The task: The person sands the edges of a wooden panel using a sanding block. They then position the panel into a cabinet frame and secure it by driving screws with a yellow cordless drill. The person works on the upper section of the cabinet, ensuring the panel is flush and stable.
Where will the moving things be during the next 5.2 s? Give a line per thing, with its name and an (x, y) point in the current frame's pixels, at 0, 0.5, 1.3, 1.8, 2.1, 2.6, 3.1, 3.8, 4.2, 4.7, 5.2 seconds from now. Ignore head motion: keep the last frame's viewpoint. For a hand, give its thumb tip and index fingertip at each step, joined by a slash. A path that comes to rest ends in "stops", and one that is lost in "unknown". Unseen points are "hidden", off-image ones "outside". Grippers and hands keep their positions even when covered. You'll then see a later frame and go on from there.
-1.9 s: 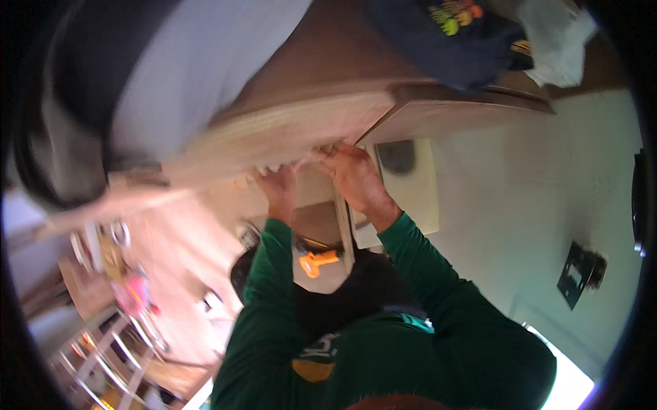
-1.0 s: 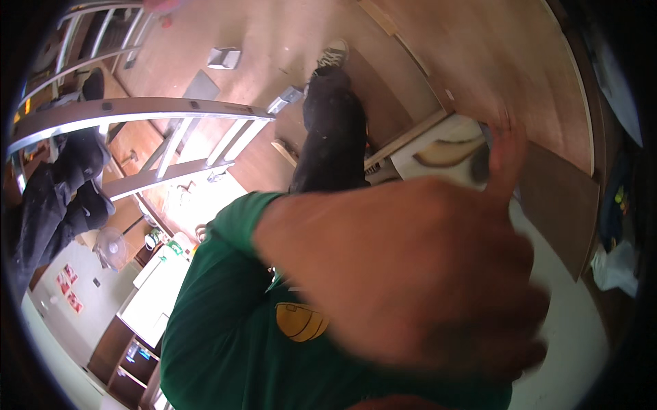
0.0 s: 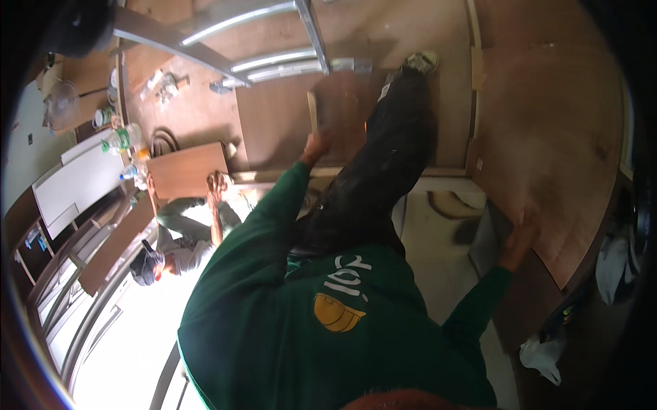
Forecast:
orange-yellow cordless drill: (394, 137) (394, 137) (394, 137) (394, 137) (394, 137) (394, 137) (394, 137) (383, 126) (431, 176) (438, 229) (417, 235)
large plywood panel: (547, 149) (547, 140) (540, 140) (544, 139) (541, 157) (550, 181) (538, 215) (524, 194) (524, 194) (563, 205) (528, 176)
small dark screw: hidden hidden hidden hidden (339, 0) (382, 2) (485, 97) (524, 140) (537, 158) (582, 211) hidden
left hand: (333, 133)/(329, 128) (359, 12)/outside (346, 13)/(341, 12) (333, 13)/(330, 14) (346, 9)/(341, 9) outside (495, 77)/(494, 84) (499, 132)/(497, 135) (540, 159)/(544, 147) (577, 205)/(595, 218) (536, 181)/(563, 201)
right hand: (536, 215)/(535, 209) (534, 210)/(543, 215) (523, 207)/(545, 218) (522, 208)/(544, 215) (523, 209)/(544, 217) (518, 214)/(537, 223) (510, 201)/(524, 212) (376, 139)/(386, 135) (411, 183)/(422, 181) (421, 224)/(430, 227) (401, 233)/(408, 235)

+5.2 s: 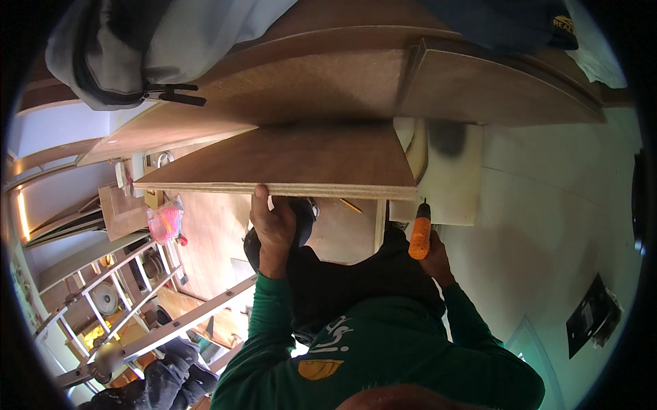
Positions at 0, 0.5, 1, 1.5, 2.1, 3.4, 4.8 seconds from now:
orange-yellow cordless drill: (420, 233) (419, 238) (436, 252) (391, 197) (386, 170) (381, 203) (387, 199)
large plywood panel: (298, 162) (293, 146) (279, 105) (265, 108) (267, 93) stops
small dark screw: hidden hidden hidden hidden (295, 118) (359, 121) (374, 138)
left hand: (275, 193)/(255, 184) (271, 167)/(253, 148) (260, 102)/(250, 66) (256, 109)/(247, 63) (304, 119)/(302, 114) (361, 122)/(362, 123) (376, 129)/(379, 131)
right hand: (414, 248)/(423, 237) (411, 253)/(423, 239) (417, 256)/(428, 236) (387, 201)/(397, 178) (382, 178)/(394, 154) (372, 208)/(376, 196) (374, 206)/(383, 192)

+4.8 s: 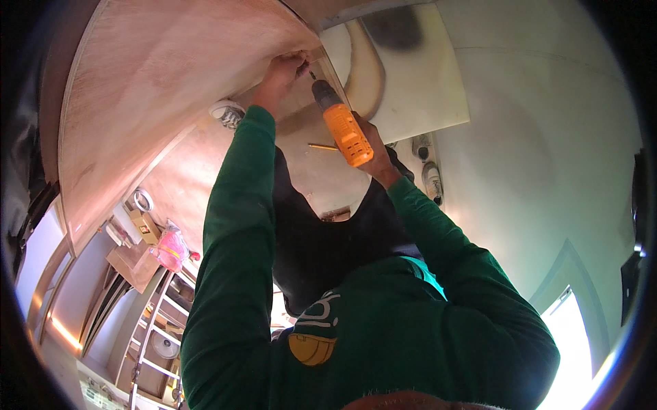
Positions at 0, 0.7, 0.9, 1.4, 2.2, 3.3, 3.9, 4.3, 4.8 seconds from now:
orange-yellow cordless drill: (344, 127) (348, 136) (346, 129) (325, 120) (328, 110) stops
left hand: (302, 53)/(308, 52) (304, 61)/(308, 63) (301, 60)/(305, 61) (307, 64)/(312, 64) (304, 65)/(310, 65) (306, 63)/(311, 62) (305, 68)/(310, 68) (300, 65)/(306, 68) (300, 61)/(305, 63)
right hand: (336, 140)/(339, 120) (337, 151)/(343, 130) (335, 141)/(342, 122) (309, 134)/(315, 122) (309, 116)/(310, 110) stops

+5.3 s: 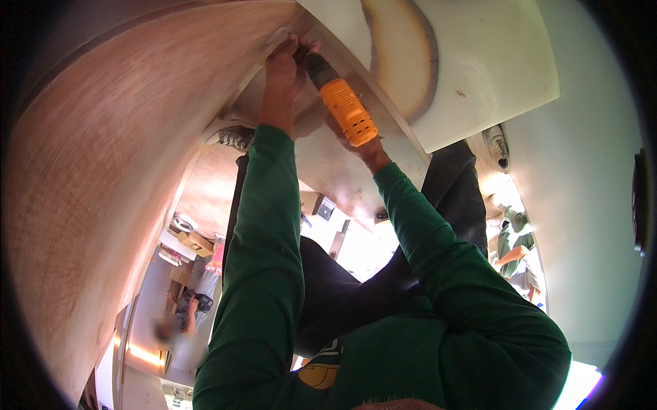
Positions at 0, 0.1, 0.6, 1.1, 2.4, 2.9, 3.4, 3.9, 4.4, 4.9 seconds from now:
orange-yellow cordless drill: (344, 106) (343, 109) (348, 106) (347, 103) (340, 103) (345, 122) (342, 111) (344, 112) (333, 110) (338, 108)
small dark screw: (300, 44) (299, 44) (294, 40) (291, 37) (285, 46) (287, 36) (283, 33) (286, 33) (285, 41) (287, 40)
left hand: (291, 38)/(298, 39) (291, 37)/(299, 40) (290, 32)/(295, 33) (286, 31)/(294, 28) (284, 36)/(287, 32) stops
right hand: (324, 122)/(329, 104) (323, 122)/(328, 105) (321, 122)/(324, 107) (322, 121)/(323, 106) (321, 120)/(324, 97) (334, 138)/(338, 115) (329, 130)/(331, 109) (332, 129)/(334, 104) (324, 125)/(331, 93) (329, 121)/(335, 92)

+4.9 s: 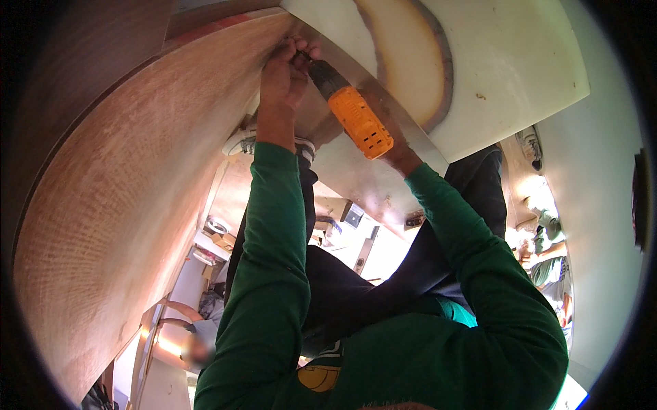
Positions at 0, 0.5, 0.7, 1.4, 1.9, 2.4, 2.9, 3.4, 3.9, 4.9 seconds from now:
orange-yellow cordless drill: (355, 116) (356, 118) (354, 117) (357, 115) (354, 115) (351, 115) (350, 106) (350, 105) (348, 105) (342, 102)
left hand: (289, 40)/(296, 39) (291, 39)/(297, 39) (288, 39)/(295, 41) (294, 39)/(299, 39) (292, 40)/(299, 41) (291, 37)/(298, 41) (366, 85)/(353, 88) (368, 92)/(356, 90) (366, 91)/(357, 90) (356, 86)/(348, 84)
right hand: (347, 130)/(350, 100) (349, 133)/(351, 100) (349, 132)/(352, 99) (348, 133)/(349, 106) (345, 132)/(348, 106) (343, 129)/(345, 105) (348, 124)/(349, 101) (349, 117)/(351, 97) (348, 115)/(349, 95) (344, 112)/(343, 89)

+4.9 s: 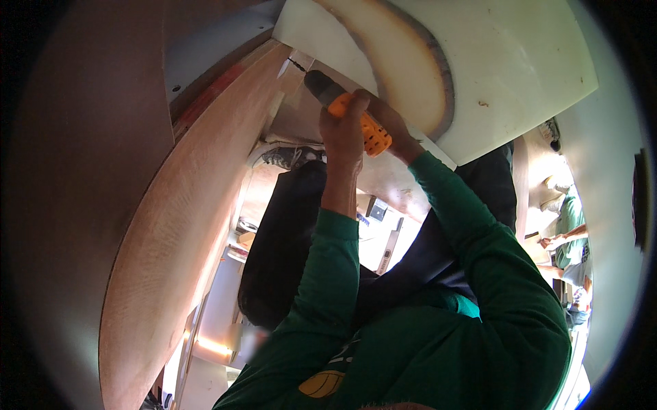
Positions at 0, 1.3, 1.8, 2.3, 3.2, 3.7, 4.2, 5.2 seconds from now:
orange-yellow cordless drill: (351, 113) (396, 141) (467, 170) (497, 177) (476, 203) (487, 205) (498, 200) (457, 235)
left hand: (362, 99)/(355, 95) (337, 110)/(349, 106) (266, 202)/(275, 181) (197, 242)/(195, 214) (363, 236)/(363, 229) (352, 212)/(352, 212) (360, 218)/(360, 216) (287, 284)/(275, 275)
right hand: (355, 121)/(351, 97) (396, 155)/(392, 131) (461, 198)/(460, 183) (494, 210)/(493, 186) (487, 224)/(483, 198) (488, 229)/(486, 208) (495, 230)/(494, 209) (471, 259)/(462, 240)

